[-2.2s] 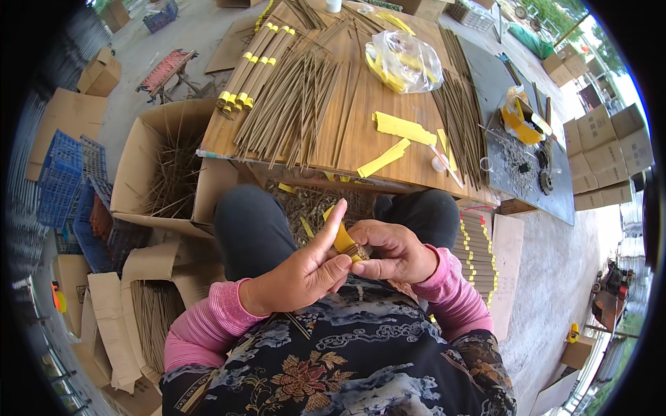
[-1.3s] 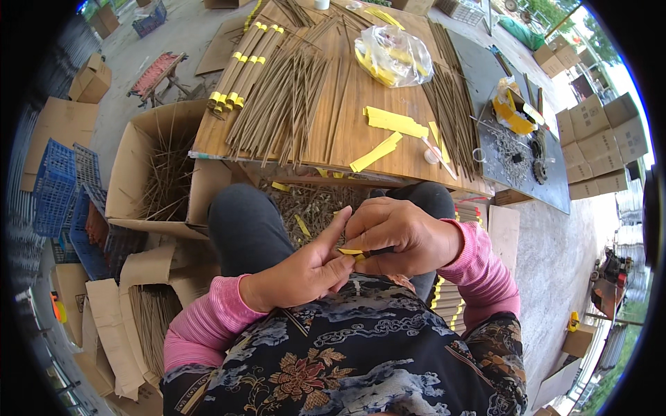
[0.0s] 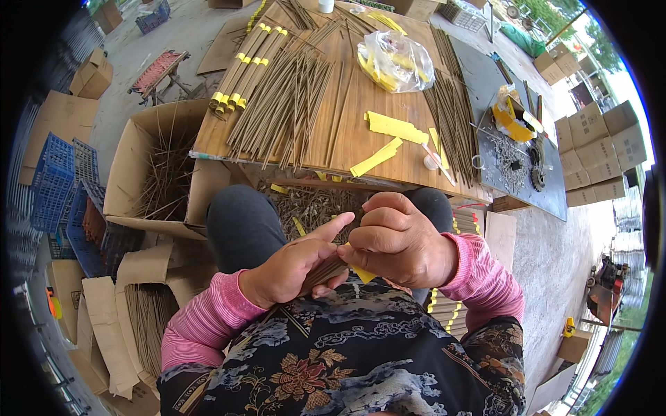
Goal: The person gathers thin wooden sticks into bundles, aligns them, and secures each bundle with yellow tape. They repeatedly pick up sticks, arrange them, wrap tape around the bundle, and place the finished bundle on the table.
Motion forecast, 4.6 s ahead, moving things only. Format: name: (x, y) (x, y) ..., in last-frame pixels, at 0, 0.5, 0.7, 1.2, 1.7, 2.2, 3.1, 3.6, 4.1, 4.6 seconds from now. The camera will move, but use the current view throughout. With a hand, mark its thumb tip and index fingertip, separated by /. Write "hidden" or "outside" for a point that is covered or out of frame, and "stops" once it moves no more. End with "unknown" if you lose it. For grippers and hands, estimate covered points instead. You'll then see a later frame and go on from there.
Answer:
stick bundle with yellow bands: (327, 272) (323, 275) (325, 271) (332, 243) (341, 252) (342, 268) (356, 273) (360, 260) (370, 208) (381, 203)
yellow paper strip: (363, 274) (349, 258) (342, 247) (346, 247) (345, 246) (350, 259) (365, 259) (370, 238) (378, 158) (386, 138)
small glue spatula: (438, 163) (438, 163) (438, 163) (438, 163) (438, 163) (438, 163) (438, 163) (438, 163) (429, 160) (426, 154)
left hand: (336, 237)/(354, 219) (335, 241)/(355, 224) (336, 233)/(352, 222) (334, 243)/(326, 210) (339, 244)/(342, 231) (340, 250)/(348, 243) (364, 254)/(369, 239) (376, 235)/(367, 244) (374, 152)/(376, 160) (374, 131)/(388, 140)
right hand: (368, 263)/(354, 255) (364, 267)/(357, 264) (358, 265)/(354, 261) (343, 278)/(358, 225) (359, 256)/(356, 249) (357, 272)/(362, 259) (372, 276)/(374, 238) (384, 244)/(388, 212) (435, 173)/(441, 174) (435, 187)/(419, 178)

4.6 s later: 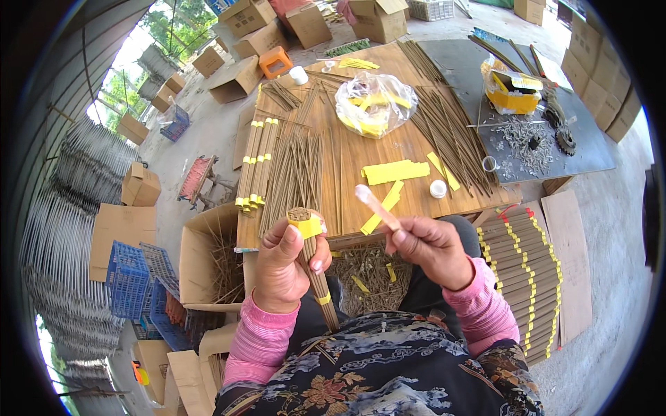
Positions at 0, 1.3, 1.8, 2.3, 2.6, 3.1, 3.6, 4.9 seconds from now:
stick bundle with yellow bands: (317, 279) (303, 288) (303, 290) (317, 280) (330, 272) (338, 277) (333, 304) (323, 295)
yellow paper strip: (307, 227) (285, 247) (283, 249) (306, 237) (330, 234) (341, 256) (338, 290) (319, 262)
small glue spatula: (379, 209) (315, 256) (320, 266) (440, 186) (436, 185) (444, 188) stops
left hand: (285, 231)/(317, 223) (272, 245)/(301, 231) (268, 250)/(303, 233) (290, 242)/(315, 229) (328, 237)/(338, 230) (346, 264)/(346, 237) (326, 299)/(355, 271) (295, 262)/(348, 235)
right hand: (399, 235)/(384, 232) (346, 274)/(330, 258) (351, 272)/(336, 275) (449, 199)/(450, 188) (443, 198)/(446, 185) (353, 302)/(349, 218) (346, 313)/(322, 266) (354, 268)/(325, 211)

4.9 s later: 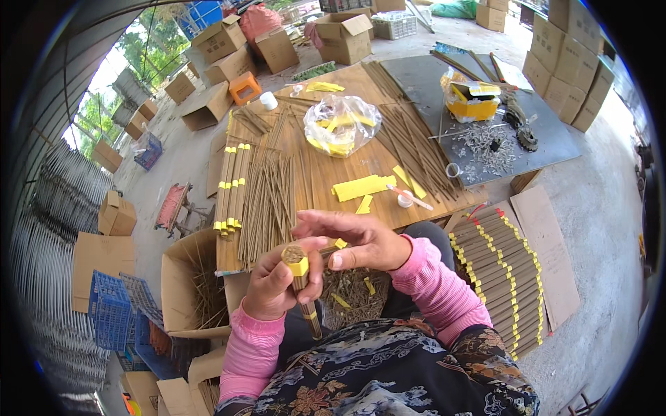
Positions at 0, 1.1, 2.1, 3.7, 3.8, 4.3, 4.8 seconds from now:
stick bundle with yellow bands: (305, 296) (315, 242) (528, 263) hidden hidden hidden hidden
yellow paper strip: (298, 267) (312, 149) (574, 232) hidden hidden hidden hidden
left hand: (277, 268)/(322, 242) (253, 222)/(270, 200) (337, 253)/(342, 248) (262, 244)/(261, 243) (268, 234)/(261, 231) (265, 221)/(270, 224) (266, 216)/(274, 217)
right hand: (330, 271)/(300, 223) (306, 241)/(299, 237) (534, 258)/(531, 254) (386, 203)/(378, 202) (326, 206)/(327, 211) (273, 213)/(277, 217) (271, 208)/(274, 210)

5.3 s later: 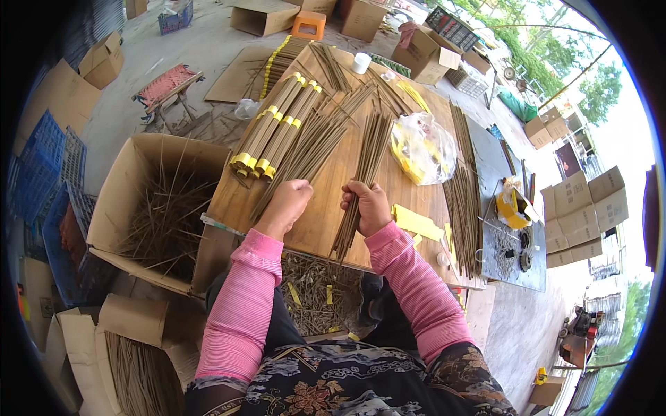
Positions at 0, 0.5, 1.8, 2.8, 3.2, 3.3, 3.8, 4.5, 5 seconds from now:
bunch of loose thin sticks: (363, 182) (387, 139) (347, 158) (350, 168) (356, 163) stops
single thin stick: hidden hidden hidden hidden hidden hidden (453, 138) (506, 235) hidden
left hand: (309, 187)/(310, 184) (397, 202)/(361, 138) (384, 176)/(379, 146) (381, 188)/(374, 174) (383, 180)/(381, 168) (384, 179)/(382, 166) (389, 192)/(388, 166) (385, 177)/(377, 173) (388, 174)/(379, 173)
right hand: (352, 182)/(354, 183) (350, 201)/(361, 177) (326, 227)/(328, 214) (380, 194)/(385, 158) (397, 157)/(410, 129) (398, 154)/(409, 126) (480, 115)/(485, 114) (520, 258)/(520, 258) (479, 257)/(481, 253)

